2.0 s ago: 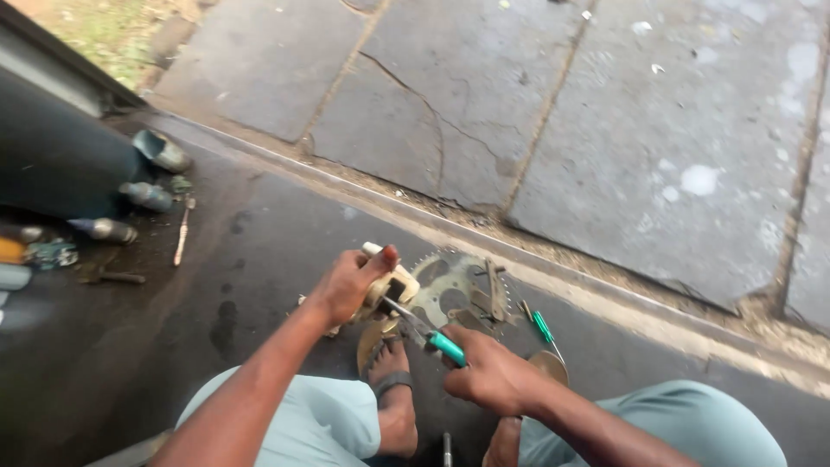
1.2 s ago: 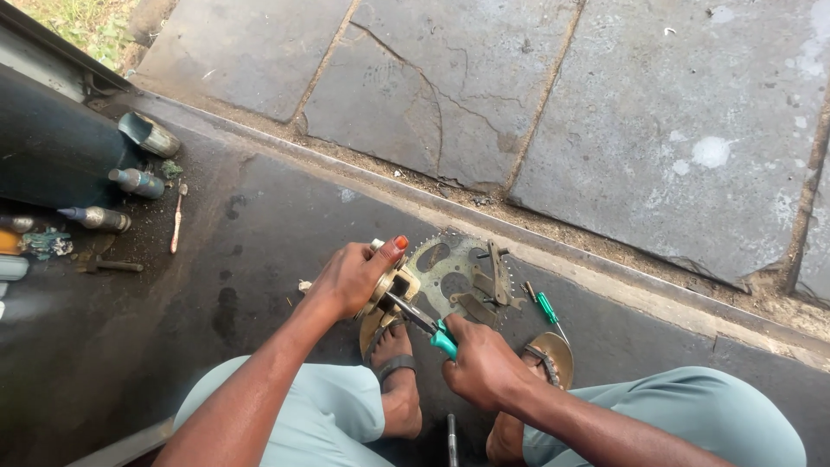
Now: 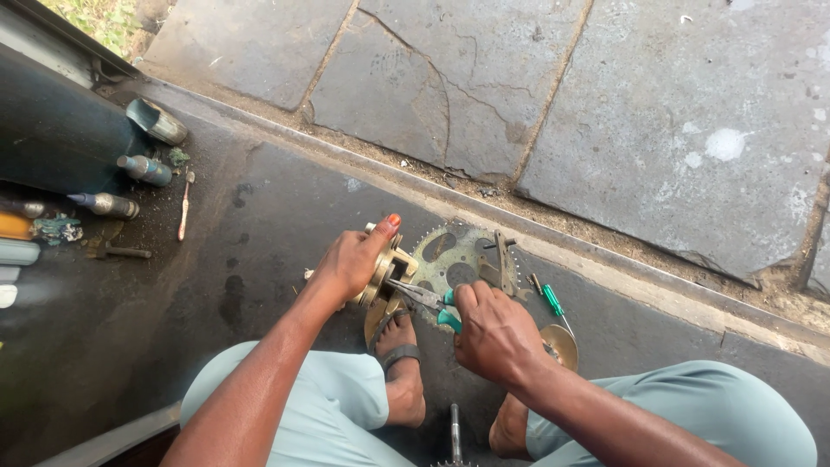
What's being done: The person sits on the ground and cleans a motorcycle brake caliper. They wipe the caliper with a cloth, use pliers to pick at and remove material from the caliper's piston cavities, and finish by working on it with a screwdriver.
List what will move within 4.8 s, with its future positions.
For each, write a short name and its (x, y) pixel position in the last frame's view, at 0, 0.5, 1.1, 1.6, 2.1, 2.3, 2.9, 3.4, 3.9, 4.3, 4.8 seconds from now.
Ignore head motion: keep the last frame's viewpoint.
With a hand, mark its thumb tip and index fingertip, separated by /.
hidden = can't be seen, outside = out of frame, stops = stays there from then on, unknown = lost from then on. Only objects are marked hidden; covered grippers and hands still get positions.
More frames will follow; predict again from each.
gold brake caliper: (388, 267) (382, 247) (375, 242) (383, 262) (388, 271) (388, 274) (394, 276) (393, 269) (289, 208) (315, 237) (326, 249)
green-handled needle-nose pliers: (436, 304) (437, 297) (434, 331) (427, 347) (426, 351) (422, 356) (424, 352) (432, 345) (453, 393) (461, 344) (475, 334)
small metal caliper piston: hidden hidden hidden hidden hidden hidden hidden (388, 285) (381, 339) (394, 311) (408, 310)
off-white cleaning rag: hidden hidden (382, 199) (397, 213) (403, 218) (409, 226) (403, 236) (399, 236) (313, 180) (357, 200) (344, 198)
left hand: (394, 219)/(381, 270) (376, 209)/(379, 244) (320, 211)/(382, 216) (331, 240)/(398, 235) (335, 250)/(403, 242) (344, 256)/(409, 253) (386, 243)/(412, 264) (386, 238)/(406, 258) (198, 169)/(283, 173) (221, 190)/(311, 197) (250, 208)/(343, 212)
right hand: (468, 330)/(467, 303) (461, 331)/(464, 307) (450, 354)/(441, 370) (474, 372)/(450, 386) (468, 371)/(452, 384) (469, 385)/(425, 389) (463, 404)/(426, 390) (450, 387)/(433, 377) (488, 426)/(457, 427) (495, 384)/(478, 343) (507, 365)/(496, 322)

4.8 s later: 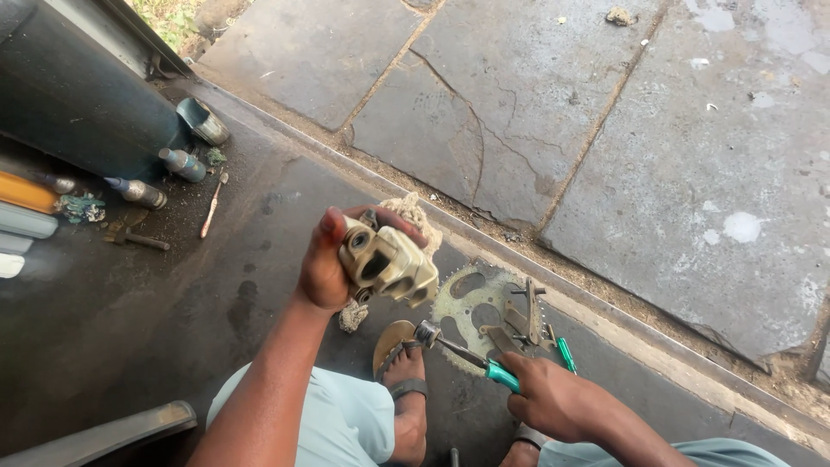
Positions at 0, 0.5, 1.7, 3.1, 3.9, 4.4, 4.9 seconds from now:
gold brake caliper: (385, 263) (388, 239) (381, 233) (387, 230) (386, 223) (384, 221) (378, 220)
green-handled needle-nose pliers: (488, 367) (493, 359) (467, 343) (475, 290) (489, 294) (503, 300) (498, 307)
small metal caliper piston: (427, 333) (436, 328) (444, 308) (433, 329) stops
left hand: (327, 213)/(403, 231) (349, 198)/(395, 209) (336, 186)/(386, 205) (335, 182)/(389, 203) (332, 178)/(384, 196) (325, 178)/(382, 185) (314, 171)/(378, 181)
right hand: (519, 403)/(508, 359) (521, 392)/(516, 375) (476, 377)/(475, 376) (499, 310)/(487, 253) (504, 312)/(514, 294) (506, 336)/(530, 302) (460, 389)/(454, 370)

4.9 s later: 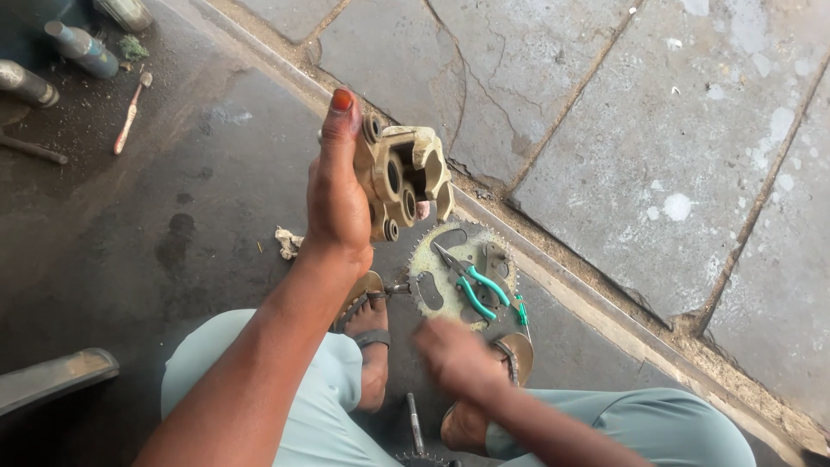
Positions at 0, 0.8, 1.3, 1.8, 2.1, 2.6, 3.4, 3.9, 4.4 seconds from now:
gold brake caliper: (402, 175) (364, 228) (407, 176) (401, 182) (404, 184) (421, 207) (452, 262) (478, 297) (485, 328)
green-handled needle-nose pliers: (464, 275) (464, 275) (464, 275) (464, 275) (465, 272) (518, 303) (475, 396) (450, 380) (431, 395)
small metal caliper piston: (399, 288) hidden hidden (431, 257) (435, 265) (435, 265) (435, 265) (435, 265) hidden
off-white cleaning rag: hidden (405, 175) hidden hidden hidden hidden (492, 227) (517, 262) (521, 294)
left hand: (337, 99)/(397, 125) (265, 87)/(335, 157) (322, 100)/(365, 121) (322, 110)/(379, 115) (308, 109)/(397, 118) (345, 136)/(408, 150) (418, 164)/(469, 217) (473, 221)/(486, 263) (504, 272)/(493, 304)
right hand: (428, 353)/(422, 335) (406, 316)/(420, 304) (410, 351)/(409, 342) (426, 268)/(434, 257) (464, 290)/(478, 255) (529, 321)/(509, 316) (512, 441)/(491, 446) (488, 427)/(465, 422) (466, 445)/(451, 439)

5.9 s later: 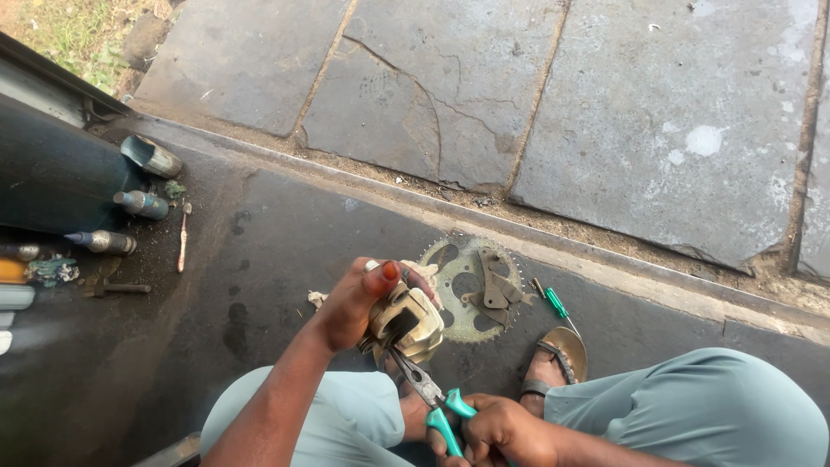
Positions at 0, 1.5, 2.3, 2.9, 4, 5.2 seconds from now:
gold brake caliper: (405, 322) (389, 272) (401, 288) (410, 309) (376, 286) (395, 288)
green-handled needle-nose pliers: (437, 400) (449, 349) (450, 358) (449, 369) (442, 391) (454, 340)
left hand: (392, 266)/(424, 299) (349, 231)/(393, 247) (371, 252)/(410, 266) (406, 260)/(398, 309) (344, 228)/(376, 267) (396, 256)/(405, 273)
right hand: (471, 441)/(447, 441) (471, 392)/(456, 381) (474, 404)/(457, 377) (472, 418)/(463, 405) (467, 442)/(442, 391) (486, 370)/(473, 352)

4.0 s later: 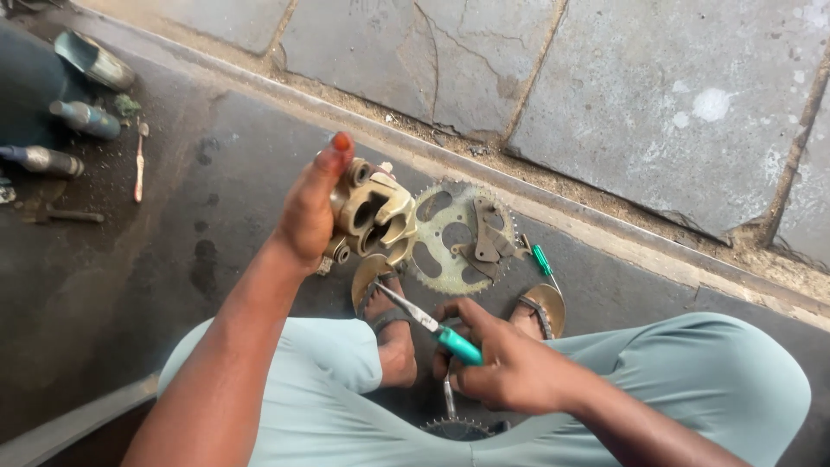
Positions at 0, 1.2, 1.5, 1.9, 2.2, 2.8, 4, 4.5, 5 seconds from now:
gold brake caliper: (375, 214) (392, 219) (394, 220) (397, 222) (397, 225) (397, 235) (400, 231) (398, 266) (393, 265)
green-handled needle-nose pliers: (437, 330) (452, 279) (451, 281) (451, 286) (443, 302) (441, 319) stops
left hand: (342, 140)/(374, 193) (397, 182)/(403, 203) (398, 183)/(402, 205) (401, 185)/(403, 207) (404, 196)/(408, 210) (407, 204)/(405, 221) (406, 205)/(404, 220) (420, 219)/(390, 254) (410, 214)/(395, 247)
right hand: (461, 381)/(435, 329) (484, 311)/(471, 292) (483, 312)/(472, 298) (481, 317)/(472, 308) (477, 342)/(465, 343) (465, 367)/(464, 371) (463, 364)/(445, 342) (449, 356)/(448, 343) (454, 344)/(459, 327)

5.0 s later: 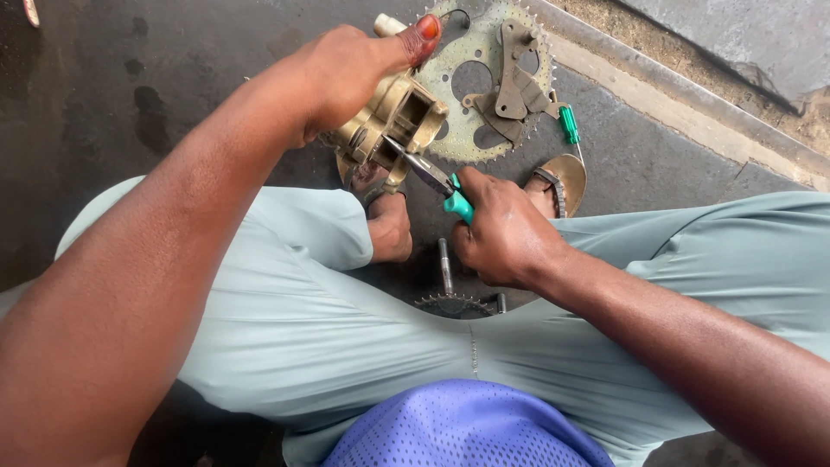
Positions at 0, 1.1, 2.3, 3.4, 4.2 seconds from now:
gold brake caliper: (396, 119) (412, 82) (399, 83) (400, 69) (371, 30)
green-handled needle-nose pliers: (449, 191) (449, 223) (428, 222) (446, 179) (438, 165)
left hand: (424, 38)/(398, 98) (393, 26)/(396, 49) (421, 18)/(398, 57) outside/(384, 53) outside
right hand: (466, 224)/(473, 204) (476, 295)/(458, 270) (450, 278)/(433, 271) (456, 228)/(447, 213) (446, 234)/(444, 172)

